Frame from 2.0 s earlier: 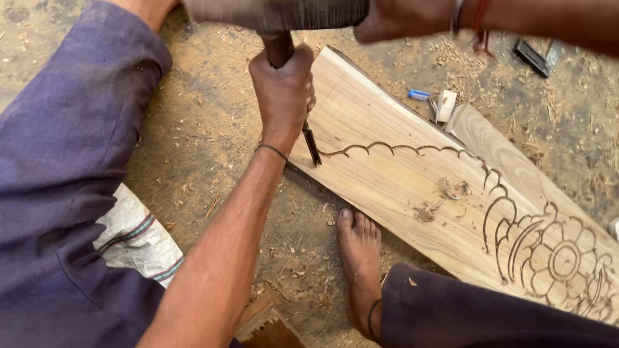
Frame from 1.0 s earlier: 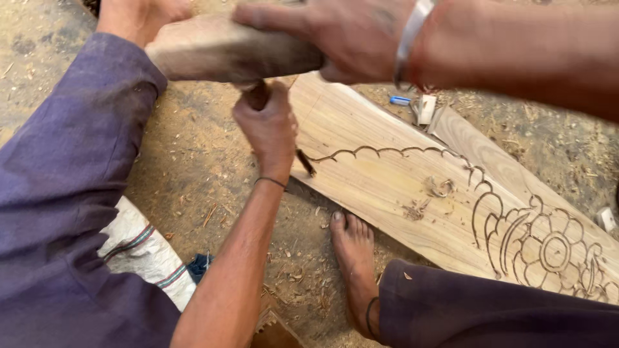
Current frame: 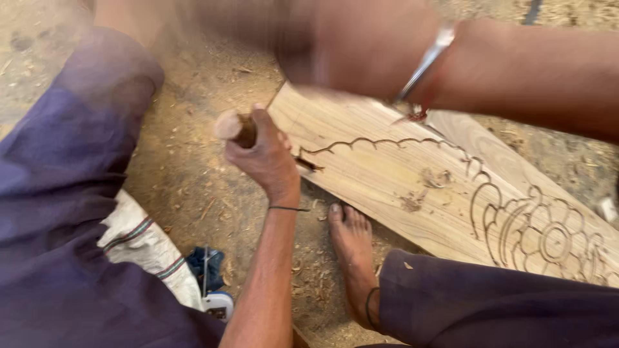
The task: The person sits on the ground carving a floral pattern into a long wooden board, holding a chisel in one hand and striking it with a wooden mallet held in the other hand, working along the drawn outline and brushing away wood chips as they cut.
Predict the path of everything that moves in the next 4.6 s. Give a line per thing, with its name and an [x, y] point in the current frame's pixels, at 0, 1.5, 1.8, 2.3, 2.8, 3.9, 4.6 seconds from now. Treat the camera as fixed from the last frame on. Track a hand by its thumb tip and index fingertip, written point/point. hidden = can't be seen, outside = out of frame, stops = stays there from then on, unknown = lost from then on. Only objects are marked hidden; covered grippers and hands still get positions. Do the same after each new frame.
wooden-handled chisel: [269, 145] [263, 170] [267, 174] [276, 182] [279, 191] [266, 192] [301, 132]
wooden block mallet: [261, 24] hidden [231, 30] [326, 117] [232, 146] [221, 168] [433, 92]
left hand: [258, 112]/[261, 123] [257, 143]/[260, 158] [260, 145]/[263, 160] [262, 154]/[265, 171] [273, 170]/[274, 181] [266, 177]/[258, 176] [311, 97]/[307, 117]

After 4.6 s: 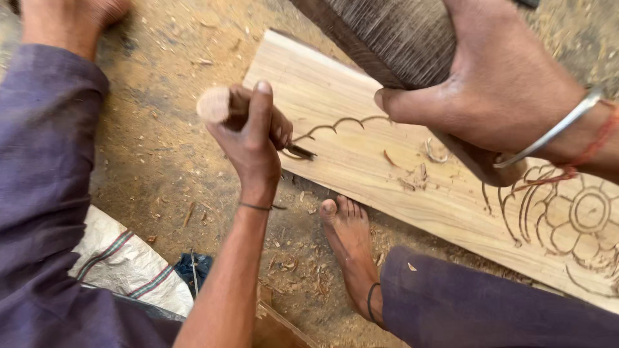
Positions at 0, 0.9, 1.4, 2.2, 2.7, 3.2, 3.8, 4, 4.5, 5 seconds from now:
wooden-handled chisel: [256, 130] [310, 105] [289, 97] [267, 122] [245, 144] [252, 158] [250, 179] [256, 186] [257, 191] [270, 184]
wooden block mallet: [411, 58] [380, 14] outside hidden hidden [198, 67] [106, 64] [260, 110] [120, 141] [237, 139]
left hand: [260, 86]/[263, 112] [337, 70]/[327, 89] [304, 58]/[301, 73] [267, 81]/[271, 99] [246, 100]/[247, 126] [246, 123]/[248, 144] [235, 149]/[240, 173] [237, 157]/[240, 177] [252, 166]/[258, 174] [274, 170]/[275, 175]
right hand: [388, 105]/[398, 0] [421, 71]/[419, 38] [415, 46]/[396, 14] [387, 27]/[341, 18] unknown

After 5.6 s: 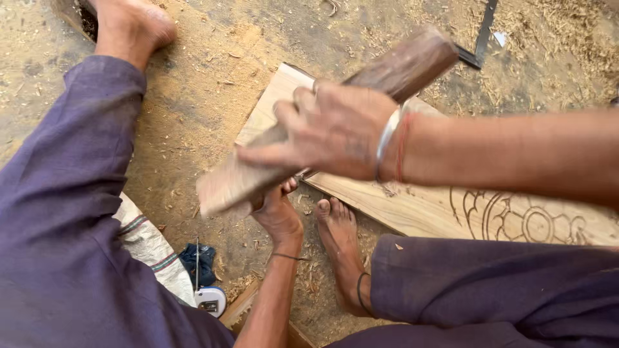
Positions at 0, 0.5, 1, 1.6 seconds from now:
wooden-handled chisel: [280, 188] [275, 196] [269, 194] [261, 193]
wooden block mallet: [324, 124] [240, 160] [313, 151] [278, 118]
left hand: [277, 172]/[277, 178] [278, 182]/[278, 181] [268, 196]/[261, 189] [247, 174]/[255, 186]
right hand: [270, 137]/[197, 150] [248, 156]/[168, 152] [273, 164]/[212, 186] [323, 149]/[276, 92]

